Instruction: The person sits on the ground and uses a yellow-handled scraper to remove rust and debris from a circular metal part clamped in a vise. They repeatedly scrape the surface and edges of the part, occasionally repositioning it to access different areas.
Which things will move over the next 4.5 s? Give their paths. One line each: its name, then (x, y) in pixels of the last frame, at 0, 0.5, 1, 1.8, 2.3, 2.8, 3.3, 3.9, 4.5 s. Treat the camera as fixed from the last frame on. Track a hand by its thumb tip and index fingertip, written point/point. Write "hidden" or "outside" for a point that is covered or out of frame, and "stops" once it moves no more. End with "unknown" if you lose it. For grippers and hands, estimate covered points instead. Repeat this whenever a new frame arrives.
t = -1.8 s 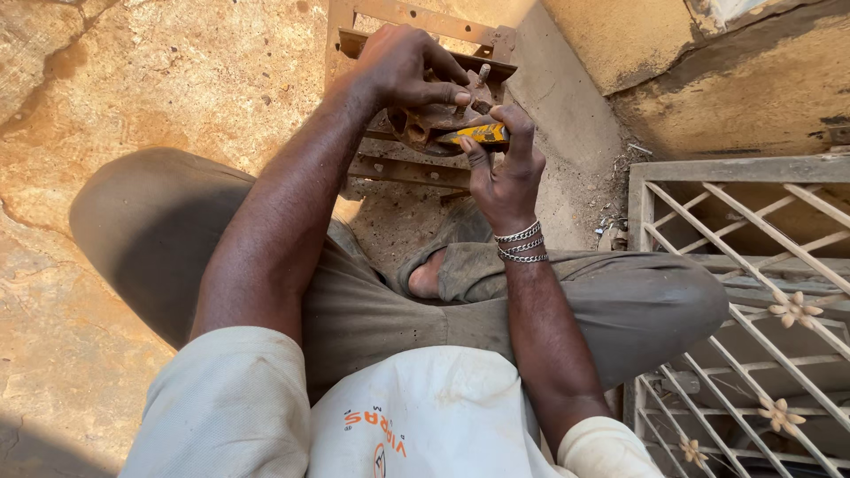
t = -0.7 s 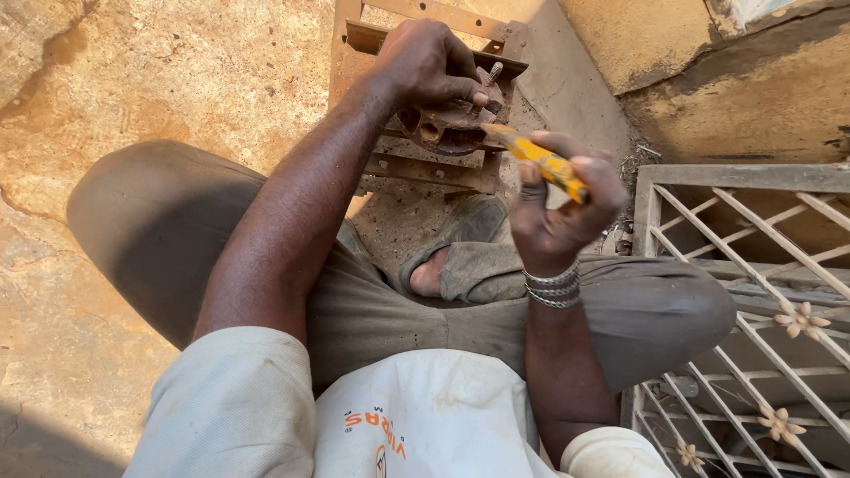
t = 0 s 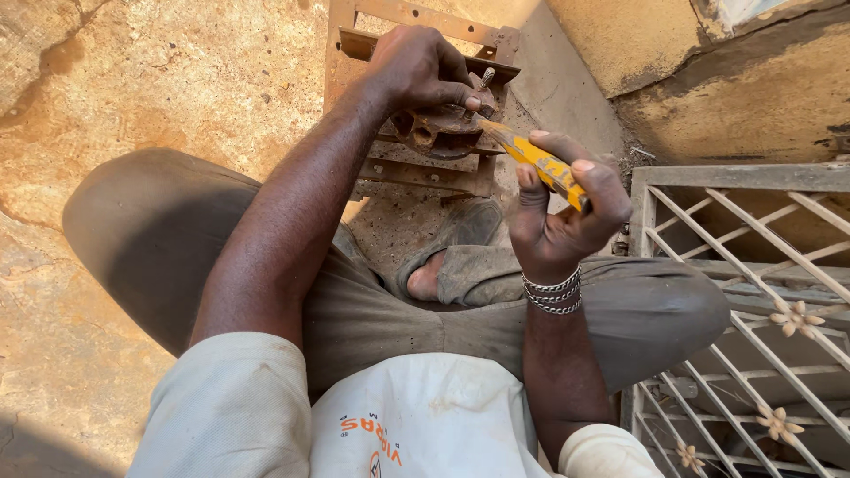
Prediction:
yellow metal chisel scraper: (535, 158) (480, 153) (475, 146) (526, 145) (537, 152) (540, 148) (503, 149) (499, 147) (507, 143)
right hand: (506, 164)/(545, 165) (477, 159)/(502, 154) (467, 148)/(484, 134) (521, 140)/(556, 132) (522, 151)/(559, 148) (535, 144)/(566, 138) (516, 147)/(542, 140) (510, 146)/(534, 141) (507, 142)/(532, 133)

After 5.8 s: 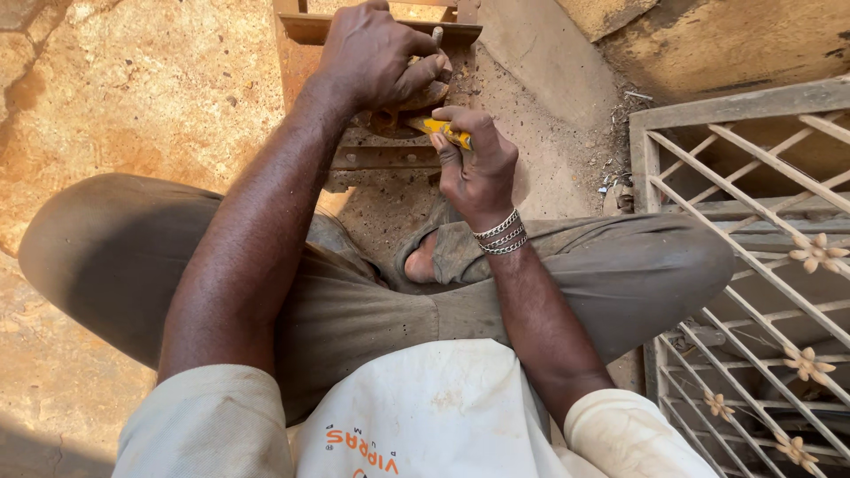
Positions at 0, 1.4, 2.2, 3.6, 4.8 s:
yellow metal chisel scraper: (438, 129) (435, 137) (451, 136) (500, 125) (468, 117)
rusty round metal part with studs: (404, 96) (408, 97) (405, 103) (396, 89) (413, 113)
left hand: (452, 62)/(433, 48) (446, 63)/(429, 56) (436, 68)/(426, 54) (386, 54)/(403, 19) (406, 56)/(411, 17)
right hand: (443, 124)/(456, 117) (446, 133)/(461, 129) (436, 131)/(451, 127) (517, 76)/(520, 64) (464, 118)/(487, 114)

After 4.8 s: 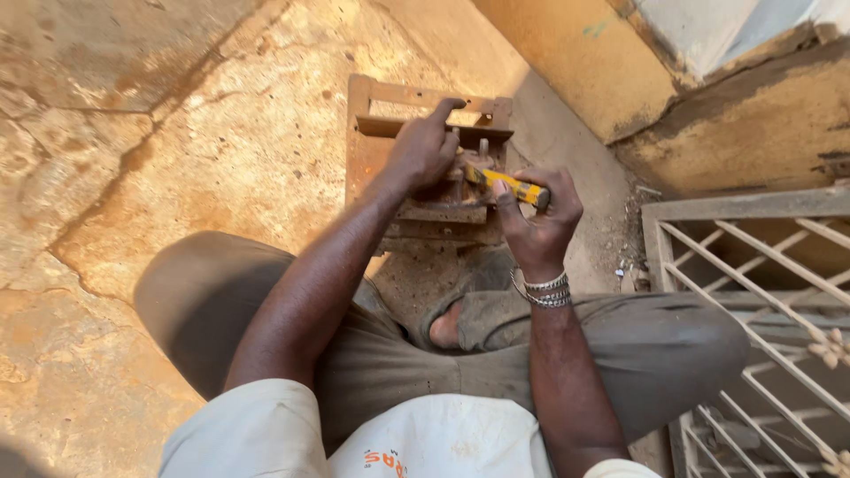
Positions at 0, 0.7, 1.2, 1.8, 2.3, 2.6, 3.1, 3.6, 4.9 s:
yellow metal chisel scraper: (506, 185) (511, 186) (507, 189) (530, 183) (504, 186) (496, 185) (525, 180) (494, 190) (484, 194)
rusty round metal part with studs: (456, 179) (461, 179) (456, 179) (454, 175) (453, 175) (452, 178) (453, 174) (450, 176) (433, 165)
left hand: (453, 134)/(459, 104) (462, 137)/(472, 142) (453, 138)/(462, 137) (454, 129)/(463, 132) (454, 127)/(463, 128) (455, 127)/(463, 129) (456, 135)/(462, 137) (452, 126)/(460, 129) (422, 123)/(447, 126)
right hand: (503, 185)/(523, 183) (515, 178)/(514, 173) (513, 177)/(515, 175) (522, 191)/(519, 185) (503, 178)/(504, 178) (504, 179)/(504, 182) (511, 184)/(512, 174) (499, 181)/(502, 186) (500, 185)/(499, 184)

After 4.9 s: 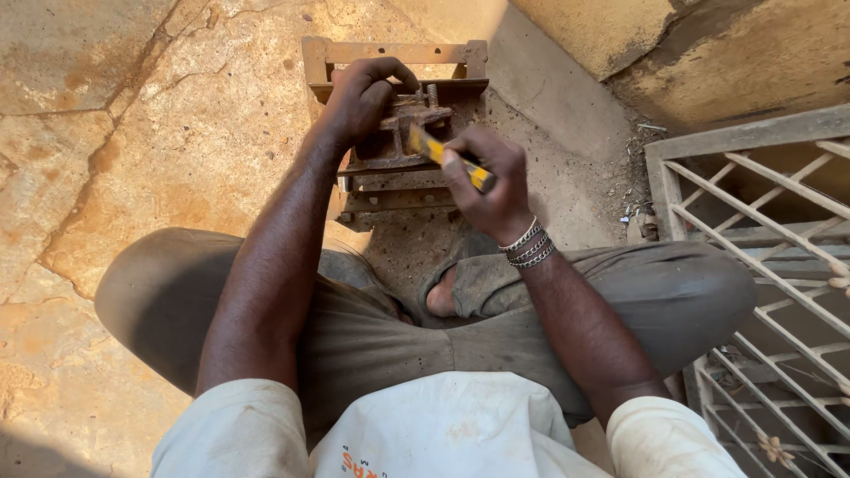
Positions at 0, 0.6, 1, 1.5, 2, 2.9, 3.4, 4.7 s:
yellow metal chisel scraper: (450, 158) (493, 135) (442, 157) (467, 161) (443, 166) (476, 153) (455, 158) (453, 153)
left hand: (383, 87)/(412, 86) (378, 93)/(409, 97) (385, 89)/(414, 97) (392, 93)/(412, 104) (396, 90)/(416, 101) (391, 94)/(412, 102) (391, 87)/(414, 92) (404, 87)/(411, 46)
right hand: (465, 146)/(466, 144) (494, 150)/(488, 139) (453, 157)/(457, 154) (451, 157)/(455, 153) (452, 160)/(463, 158) (470, 166)/(475, 167) (456, 147)/(466, 156) (455, 151)/(467, 158)

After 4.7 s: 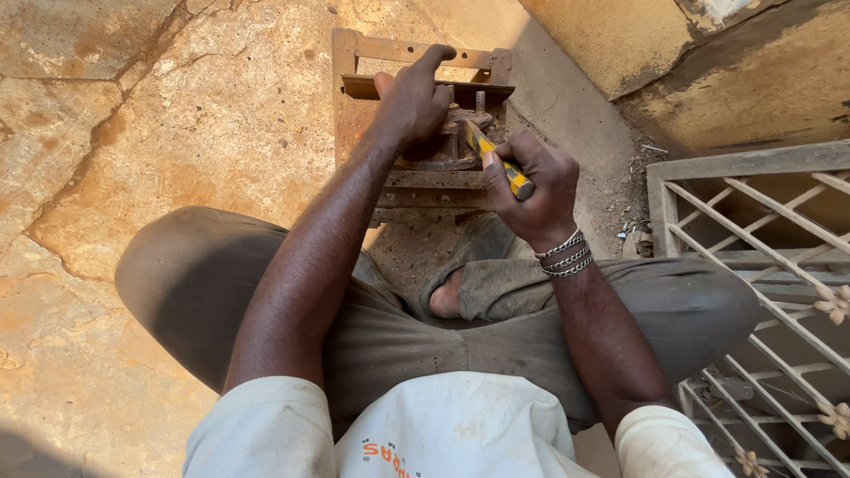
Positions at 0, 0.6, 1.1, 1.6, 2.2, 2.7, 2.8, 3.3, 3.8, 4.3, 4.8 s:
yellow metal chisel scraper: (497, 159) (494, 165) (525, 154) (509, 155) (513, 129) (475, 145) (508, 127) (479, 141) (498, 120) (478, 130) (501, 115)
rusty round metal part with studs: (444, 135) (447, 146) (441, 134) (434, 122) (418, 121) (424, 117) (421, 113) stops
left hand: (441, 88)/(451, 47) (447, 94)/(451, 55) (433, 89)/(448, 55) (421, 86)/(447, 64) (403, 77)/(427, 75) (409, 72)/(430, 67) (406, 72)/(426, 76) (409, 62)/(414, 81) (406, 64)/(412, 80) (407, 66)/(419, 76) (406, 65)/(420, 75)
right hand: (500, 158)/(510, 166) (489, 162)/(501, 159) (526, 160)/(529, 166) (503, 145)/(516, 145) (515, 144)/(522, 140) (475, 137)/(483, 143) (507, 131)/(506, 136) (486, 135)/(490, 147) (500, 125)/(495, 127) (483, 124)/(488, 136) (499, 117)/(496, 118)

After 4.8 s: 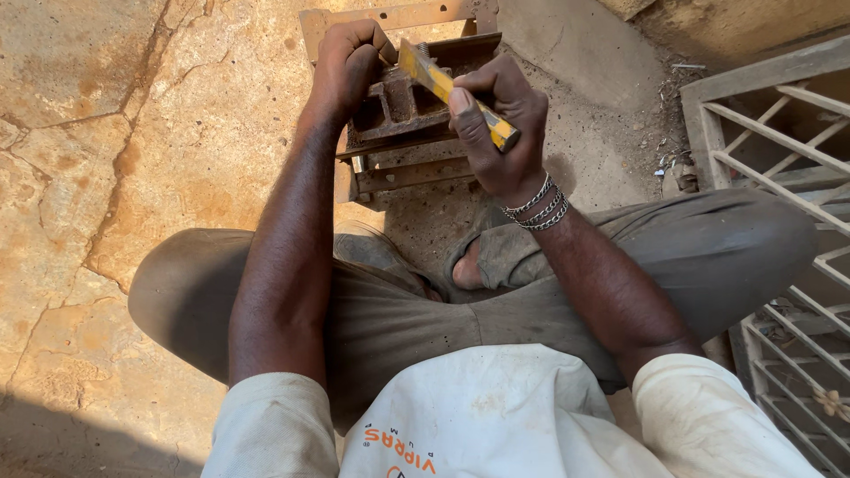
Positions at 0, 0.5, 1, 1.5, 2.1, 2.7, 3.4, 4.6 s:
yellow metal chisel scraper: (457, 97) (425, 103) (461, 118) (477, 113) (525, 74) (478, 140) (485, 128) (497, 134)
rusty round metal part with studs: (397, 101) (400, 106) (406, 102) (402, 104) (411, 120) (410, 131) (409, 129) (403, 129)
left hand: (370, 58)/(387, 65) (372, 58)/(390, 46) (376, 52)/(396, 43) (433, 53)/(423, 51) (443, 83)/(425, 72) (443, 66)/(427, 79) (436, 63)/(419, 67) (437, 93)/(414, 81)
right hand: (452, 100)/(455, 100) (419, 108)/(428, 104) (455, 115)/(461, 119) (468, 90)/(476, 108) (530, 73)/(528, 56) (465, 134)/(471, 125) (478, 124)/(482, 115) (478, 121)/(482, 118)

